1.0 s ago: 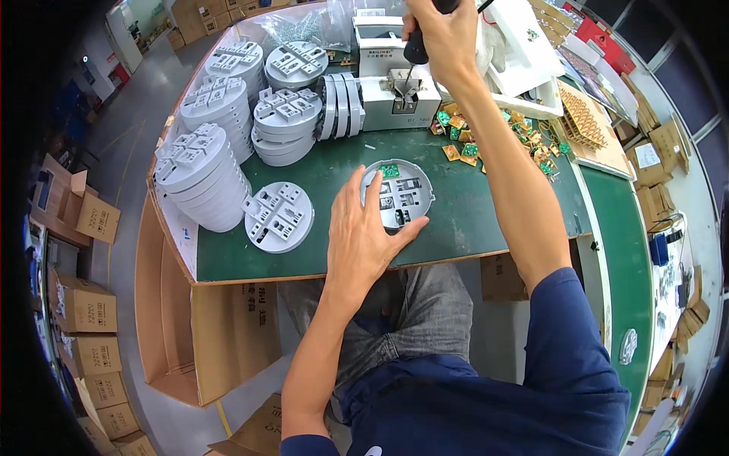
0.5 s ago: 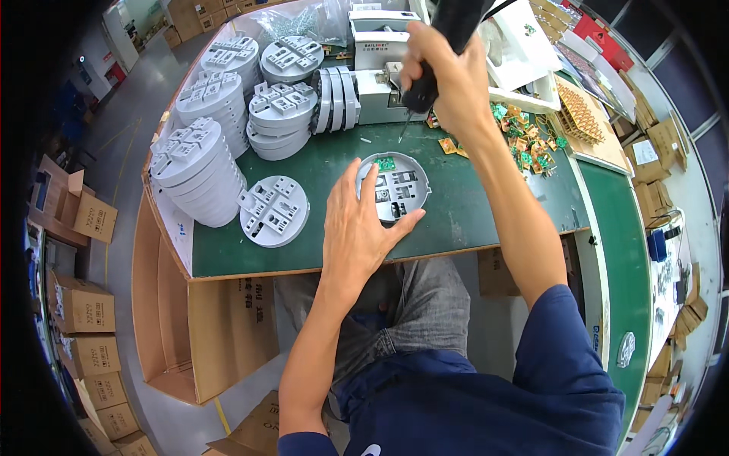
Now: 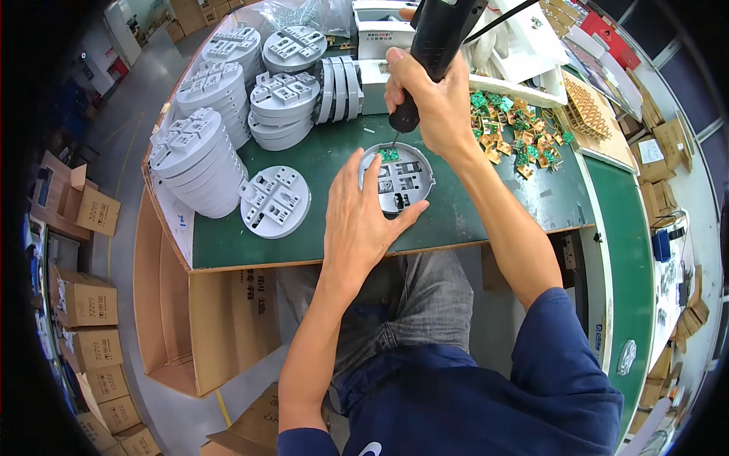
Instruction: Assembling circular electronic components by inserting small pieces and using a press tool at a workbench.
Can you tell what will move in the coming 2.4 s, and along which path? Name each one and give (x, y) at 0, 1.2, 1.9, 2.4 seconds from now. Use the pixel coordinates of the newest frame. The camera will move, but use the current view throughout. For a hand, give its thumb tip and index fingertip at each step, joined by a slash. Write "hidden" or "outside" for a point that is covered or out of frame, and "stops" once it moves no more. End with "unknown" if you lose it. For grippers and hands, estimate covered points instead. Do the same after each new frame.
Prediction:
black electric screwdriver: (433, 51) (410, 30) (371, 3) (371, 3)
round gray housing with green circuit board: (396, 177) (395, 179) (389, 173) (592, 163)
round gray slotted plastic housing: (275, 201) (275, 201) (281, 196) (306, 192)
left hand: (418, 204)/(374, 158) (388, 202)/(325, 163) (324, 208)/(262, 183) (333, 211)/(303, 183)
right hand: (387, 54)/(398, 18) (364, 46)/(368, 16) (397, 194)/(392, 150) (610, 169)/(609, 163)

